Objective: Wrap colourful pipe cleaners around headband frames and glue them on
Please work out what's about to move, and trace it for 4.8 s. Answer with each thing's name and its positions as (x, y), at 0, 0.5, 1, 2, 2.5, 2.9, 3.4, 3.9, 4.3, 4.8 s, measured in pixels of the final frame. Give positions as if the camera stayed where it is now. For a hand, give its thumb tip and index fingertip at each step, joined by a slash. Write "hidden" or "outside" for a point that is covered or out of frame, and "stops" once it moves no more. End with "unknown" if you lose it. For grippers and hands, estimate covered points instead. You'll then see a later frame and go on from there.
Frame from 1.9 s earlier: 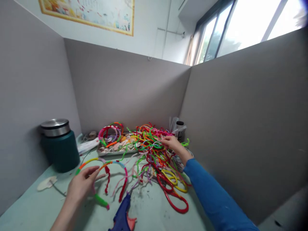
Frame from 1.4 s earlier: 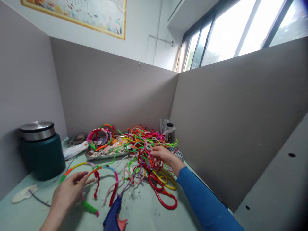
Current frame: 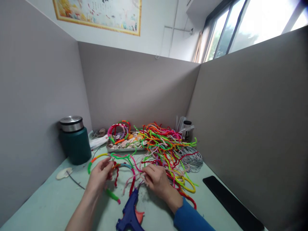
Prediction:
long pink pipe cleaner: (136, 164) (132, 169) (129, 171) (133, 183) (126, 181) (126, 174) (124, 174) (126, 175) (129, 180) (125, 164)
green pipe cleaner: (118, 157) (105, 170) (97, 174) (124, 162) hidden hidden hidden hidden hidden hidden
left hand: (117, 161)/(113, 159) (116, 160)/(116, 158) (108, 159)/(109, 155) (130, 170)/(129, 172) (119, 163)/(119, 156) (121, 162)/(122, 158) (119, 162)/(122, 160) (122, 161)/(124, 160) (123, 163)/(123, 158) (118, 160)/(120, 156)
right hand: (145, 175)/(143, 174) (145, 175)/(143, 173) (156, 163)/(152, 163) (145, 162)/(142, 164) (173, 144)/(175, 139) (166, 129)/(167, 128) (162, 128)/(164, 126) (168, 117)/(168, 117) (170, 121)/(168, 121) (131, 176)/(128, 178)

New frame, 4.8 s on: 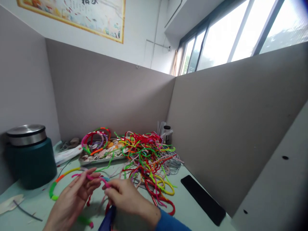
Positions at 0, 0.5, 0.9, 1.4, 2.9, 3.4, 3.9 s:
long pink pipe cleaner: (100, 178) (98, 180) (101, 180) (115, 172) (114, 165) (116, 160) (116, 161)
left hand: (92, 175)/(95, 169) (74, 176)/(79, 172) (72, 177)/(77, 173) unknown
right hand: (107, 191)/(104, 194) (126, 180)/(127, 185) (131, 174)/(131, 181) (143, 161)/(143, 164) (155, 180)/(158, 185) (155, 183)/(154, 183) (140, 165)/(140, 170)

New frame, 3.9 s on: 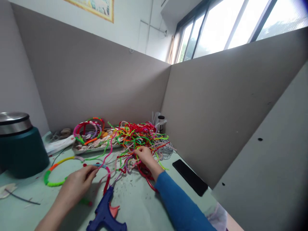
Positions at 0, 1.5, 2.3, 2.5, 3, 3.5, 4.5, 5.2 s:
long pink pipe cleaner: (111, 149) (105, 149) (92, 141) (92, 140) (92, 142) (115, 161) (117, 163) (121, 162)
red-handled scissors: (146, 175) (155, 173) (121, 173) (122, 172) (121, 172) (119, 176) (118, 178) (118, 179)
left hand: (98, 171)/(98, 173) (96, 165)/(89, 169) (83, 162)/(80, 162) (74, 163)/(72, 161) (79, 162)/(77, 161) (104, 167)/(102, 168) (107, 168)/(105, 172) (110, 169)/(108, 174)
right hand: (135, 152)/(135, 157) (154, 173)/(150, 161) (117, 179)/(116, 176) (117, 178)/(117, 172) (117, 178)/(117, 169) (112, 186)/(113, 174) (110, 184)/(112, 176) (109, 186)/(112, 176)

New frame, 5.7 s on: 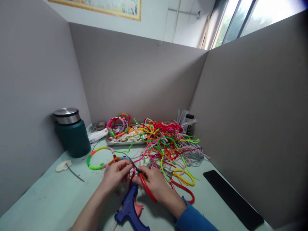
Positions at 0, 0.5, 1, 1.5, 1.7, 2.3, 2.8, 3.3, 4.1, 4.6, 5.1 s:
red-handled scissors: (144, 180) (156, 163) (162, 170) (172, 182) stops
left hand: (135, 164)/(133, 170) (130, 159)/(130, 162) (134, 163)/(132, 168) (131, 160)/(129, 166) (131, 161)/(130, 165) (130, 160)/(127, 166) (131, 160)/(128, 166) (131, 161)/(129, 166) (131, 162)/(128, 168) (130, 160)/(129, 165) (130, 161)/(129, 164)
right hand: (134, 178)/(137, 178) (156, 164)/(157, 156) (135, 161)/(134, 161) (135, 160)/(132, 162) (131, 160)/(130, 160) (133, 160)/(132, 161) (131, 161)/(132, 161) (131, 156)/(130, 159) (133, 161)/(133, 163) (135, 156)/(132, 154) (133, 160)/(134, 163)

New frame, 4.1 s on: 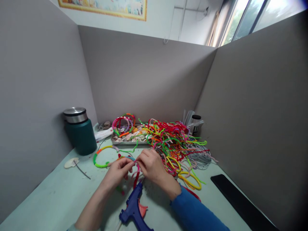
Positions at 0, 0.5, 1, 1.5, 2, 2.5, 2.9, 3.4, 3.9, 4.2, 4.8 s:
right hand: (138, 161)/(138, 163) (140, 156)/(137, 154) (138, 160)/(139, 163) (137, 157)/(137, 157) (139, 162)/(139, 162) (139, 157)/(139, 160) (140, 156)/(139, 154) (139, 164)/(140, 164) (137, 157)/(137, 160) (137, 161)/(137, 159) (136, 159)/(137, 162)

